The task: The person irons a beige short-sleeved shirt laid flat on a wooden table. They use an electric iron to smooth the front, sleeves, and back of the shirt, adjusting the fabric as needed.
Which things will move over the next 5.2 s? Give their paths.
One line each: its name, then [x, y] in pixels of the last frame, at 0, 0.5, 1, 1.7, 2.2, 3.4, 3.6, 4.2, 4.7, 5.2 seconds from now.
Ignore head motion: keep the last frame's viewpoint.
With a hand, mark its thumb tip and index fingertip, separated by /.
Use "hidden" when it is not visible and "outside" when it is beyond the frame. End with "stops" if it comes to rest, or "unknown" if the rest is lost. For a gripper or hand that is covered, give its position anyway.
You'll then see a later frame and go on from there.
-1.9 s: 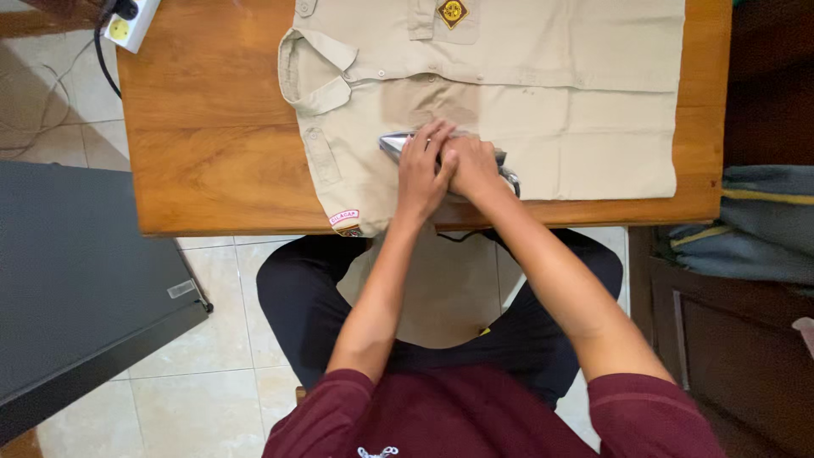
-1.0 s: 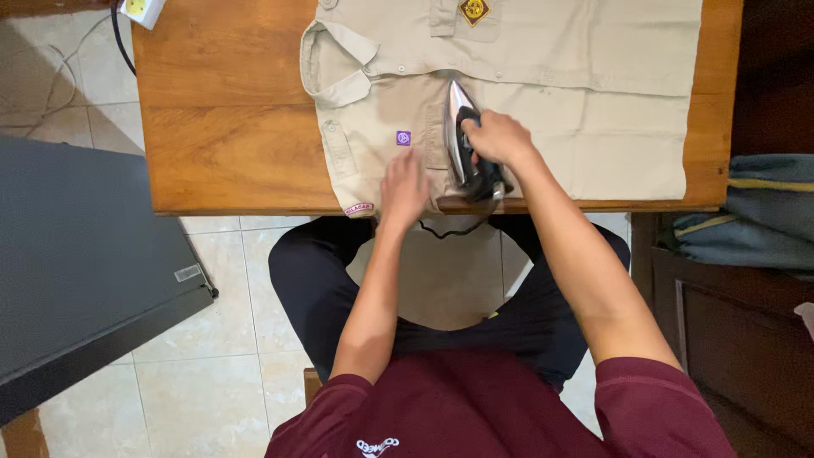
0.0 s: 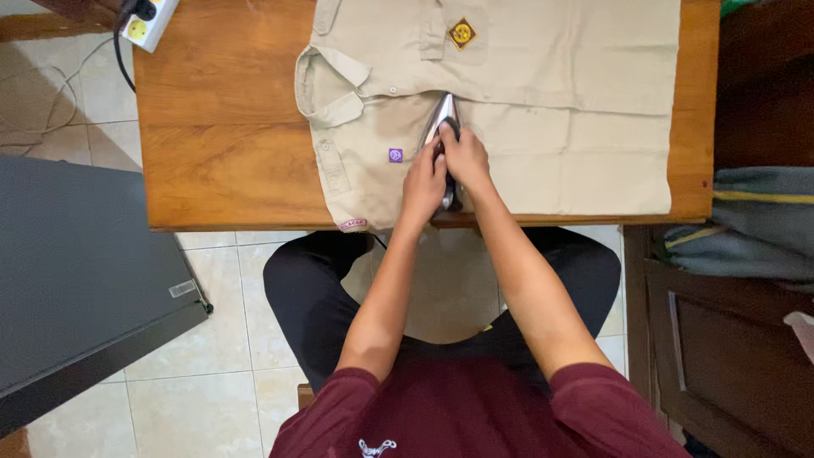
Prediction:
black and silver electric iron: [445, 153] [459, 152] [468, 157] [496, 154] [501, 152] [503, 167] [492, 167] [365, 165] [364, 162] [369, 171]
left hand: [441, 159]/[436, 141] [457, 154]/[458, 139] [465, 162]/[468, 145] [501, 164]/[492, 140] [505, 157]/[499, 138] [505, 185]/[499, 162] [487, 183]/[482, 163] [365, 177]/[355, 160] [368, 176]/[357, 158] [372, 183]/[362, 165]
right hand: [443, 130]/[453, 147] [461, 126]/[472, 141] [471, 137]/[476, 152] [504, 135]/[513, 149] [504, 140]/[516, 147] [509, 164]/[519, 169] [487, 162]/[503, 163] [360, 158]/[375, 156] [364, 157]/[379, 158] [369, 163]/[382, 163]

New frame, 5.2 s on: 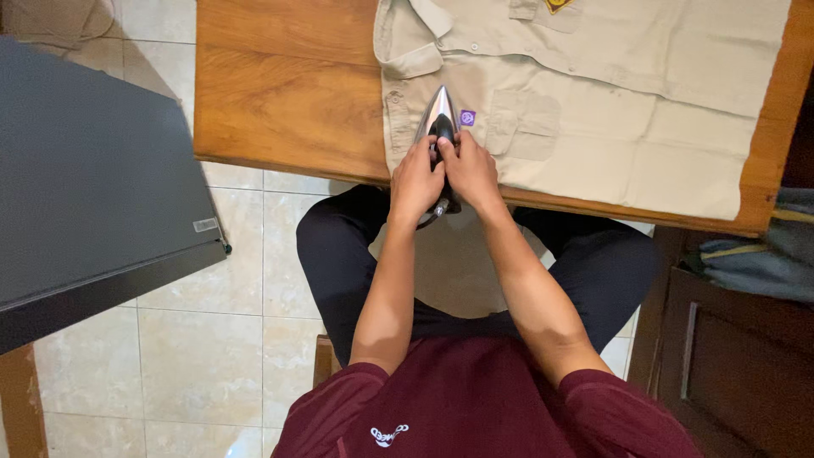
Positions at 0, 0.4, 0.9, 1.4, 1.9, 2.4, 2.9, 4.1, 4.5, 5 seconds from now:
black and silver electric iron: [440, 146] [462, 123] [466, 124] [472, 125] [469, 129] [480, 131] [488, 139] [520, 140] [529, 149] [546, 159]
left hand: [443, 160]/[434, 138] [465, 132]/[455, 112] [466, 133]/[458, 112] [473, 138]/[466, 114] [478, 143]/[467, 119] [484, 147]/[475, 122] [495, 153]/[487, 127] [524, 156]/[519, 121] [533, 168]/[532, 134] [547, 180]/[548, 147]
right hand: [443, 139]/[454, 140] [465, 112]/[476, 115] [469, 111]/[477, 116] [474, 114]/[484, 117] [478, 121]/[485, 126] [486, 125]/[491, 129] [498, 129]/[505, 132] [530, 127]/[532, 134] [540, 140]/[546, 143] [556, 152]/[561, 156]

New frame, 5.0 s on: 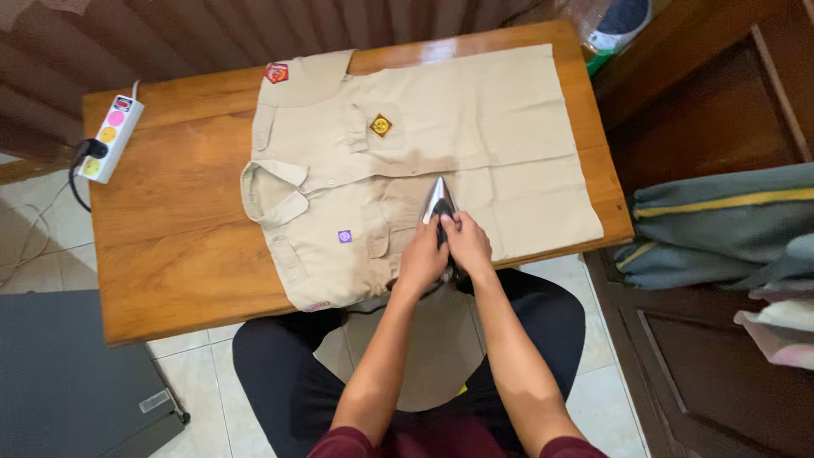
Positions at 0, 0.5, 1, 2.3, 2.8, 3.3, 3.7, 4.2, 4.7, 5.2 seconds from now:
black and silver electric iron: [440, 226] [449, 234] [462, 220] [486, 214] [511, 209] [540, 200] [562, 207] [566, 222] [567, 227] [556, 221]
left hand: [445, 242]/[436, 217] [450, 252]/[442, 224] [464, 236]/[458, 207] [486, 227]/[481, 201] [508, 220]/[508, 196] [545, 208]/[542, 183] [567, 215]/[565, 189] [569, 230]/[571, 205] [569, 238]/[570, 212] [557, 230]/[559, 207]
right hand: [444, 218]/[454, 220] [451, 226]/[459, 230] [464, 210]/[473, 215] [487, 205]/[495, 210] [514, 199]/[519, 207] [548, 189]/[552, 198] [572, 196]/[572, 205] [576, 211]/[576, 220] [575, 217]/[575, 226] [564, 210]/[565, 219]

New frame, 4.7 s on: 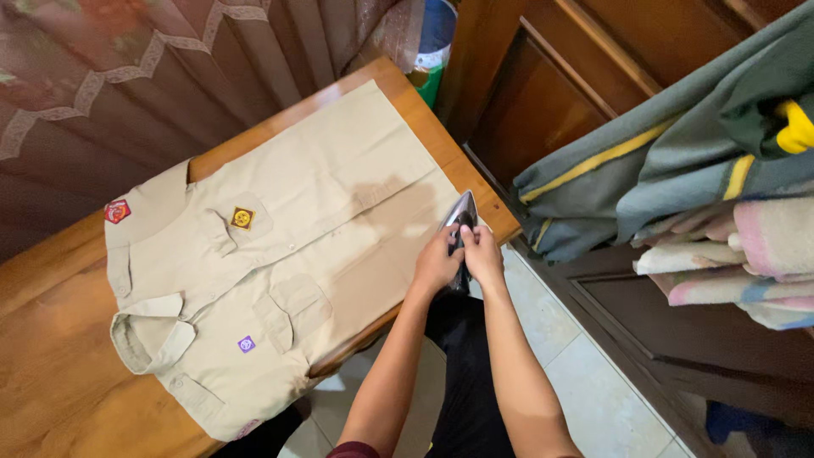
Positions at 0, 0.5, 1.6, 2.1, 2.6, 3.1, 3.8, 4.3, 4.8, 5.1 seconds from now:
black and silver electric iron: [459, 240] [447, 239] [421, 246] [414, 249] [404, 245] [392, 249] [366, 276] [355, 279] [350, 283] [342, 284]
left hand: [462, 252]/[454, 227] [448, 249]/[443, 227] [425, 259]/[414, 235] [418, 262]/[406, 239] [408, 255]/[396, 235] [395, 259]/[382, 239] [373, 289]/[356, 270] [360, 291]/[343, 272] [355, 294]/[339, 275] [348, 290]/[330, 272]
right hand: [463, 228]/[470, 234] [451, 225]/[459, 231] [423, 233]/[433, 232] [414, 236]/[423, 240] [405, 233]/[414, 235] [392, 238]/[401, 239] [366, 267]/[377, 261] [352, 269]/[363, 265] [347, 274]/[359, 266] [340, 268]/[350, 264]

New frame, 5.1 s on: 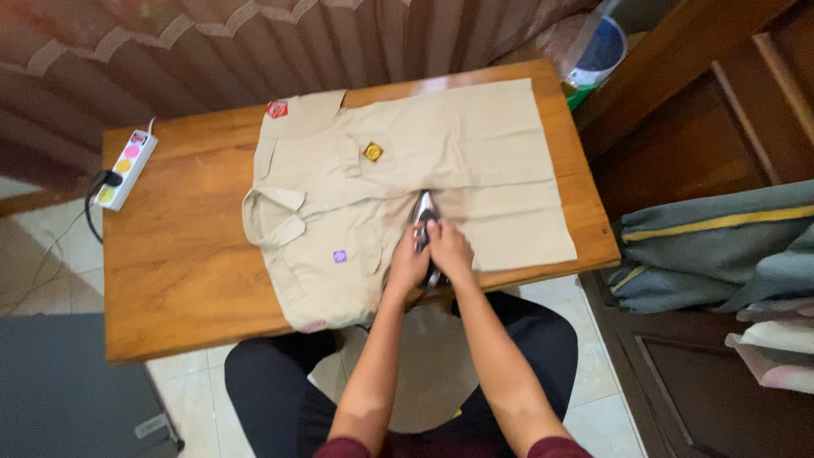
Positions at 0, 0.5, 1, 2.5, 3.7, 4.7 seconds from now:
black and silver electric iron: [426, 238] [422, 255] [433, 238] [405, 253] [339, 260] [304, 290]
left hand: [430, 244]/[420, 223] [429, 269]/[416, 245] [383, 247]/[364, 227] [407, 257]/[400, 246] [338, 267]/[334, 258] [309, 297]/[304, 291]
right hand: [431, 222]/[438, 224] [427, 245]/[434, 245] [439, 225]/[446, 227] [413, 244]/[420, 244] [335, 251]/[348, 253] [301, 281]/[313, 280]

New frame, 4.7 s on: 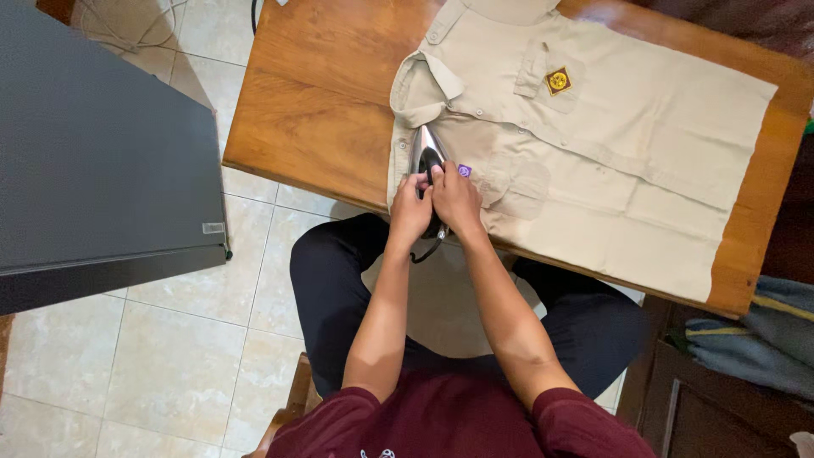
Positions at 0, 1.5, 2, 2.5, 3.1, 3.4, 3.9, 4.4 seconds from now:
black and silver electric iron: [430, 177] [498, 150] [472, 129] [485, 142] [509, 178] [512, 121] [499, 20] [503, 31]
left hand: [431, 186]/[427, 177] [436, 148]/[419, 115] [426, 143]/[414, 118] [428, 137]/[410, 114] [431, 127]/[413, 104] [449, 108]/[429, 71] [455, 57]/[448, 15] [456, 56]/[452, 8]
right hand: [437, 168]/[442, 171] [487, 142]/[513, 133] [461, 118]/[482, 110] [466, 129]/[487, 122] [494, 166]/[516, 159] [522, 102]/[527, 120] [503, 2]/[506, 14] [505, 16]/[514, 20]

